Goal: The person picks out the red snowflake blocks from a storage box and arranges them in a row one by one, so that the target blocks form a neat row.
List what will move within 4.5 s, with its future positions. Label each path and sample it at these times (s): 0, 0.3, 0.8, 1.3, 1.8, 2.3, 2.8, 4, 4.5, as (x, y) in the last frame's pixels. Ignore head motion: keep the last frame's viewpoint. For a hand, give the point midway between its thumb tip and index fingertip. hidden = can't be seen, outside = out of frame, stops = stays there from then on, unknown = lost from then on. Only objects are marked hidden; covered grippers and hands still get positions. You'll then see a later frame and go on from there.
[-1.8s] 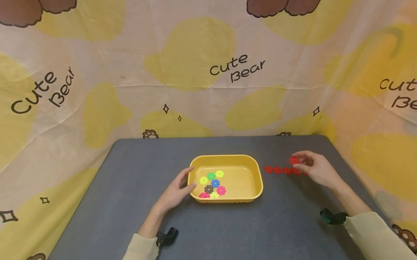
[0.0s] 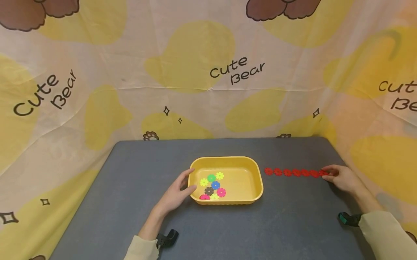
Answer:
pink snowflake block: (205, 197) (205, 197) (205, 197) (205, 197) (205, 197) (205, 197) (205, 197) (205, 195) (213, 190)
right hand: (320, 174) (319, 168) (300, 165) (277, 166) (256, 171) (231, 177) (211, 182) (202, 193) (208, 188)

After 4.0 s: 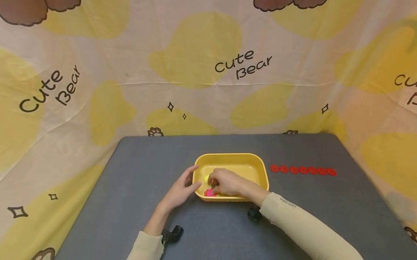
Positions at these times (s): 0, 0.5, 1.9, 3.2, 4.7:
red snowflake block: hidden (209, 193) (208, 192) (208, 188) (237, 178)
pink snowflake block: (210, 192) (218, 187) hidden hidden (217, 188)
right hand: (207, 190) (213, 185) (205, 193) (205, 187) (235, 177)

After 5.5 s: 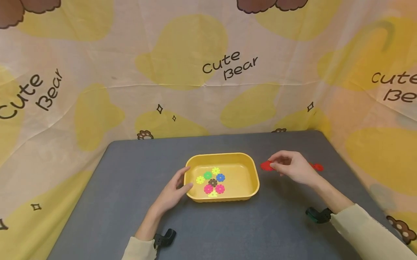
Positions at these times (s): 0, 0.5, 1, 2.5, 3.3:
red snowflake block: (268, 166) (300, 163) (321, 161) (327, 167) (329, 167)
right hand: (268, 165) (299, 162) (321, 160) (327, 163) (289, 162)

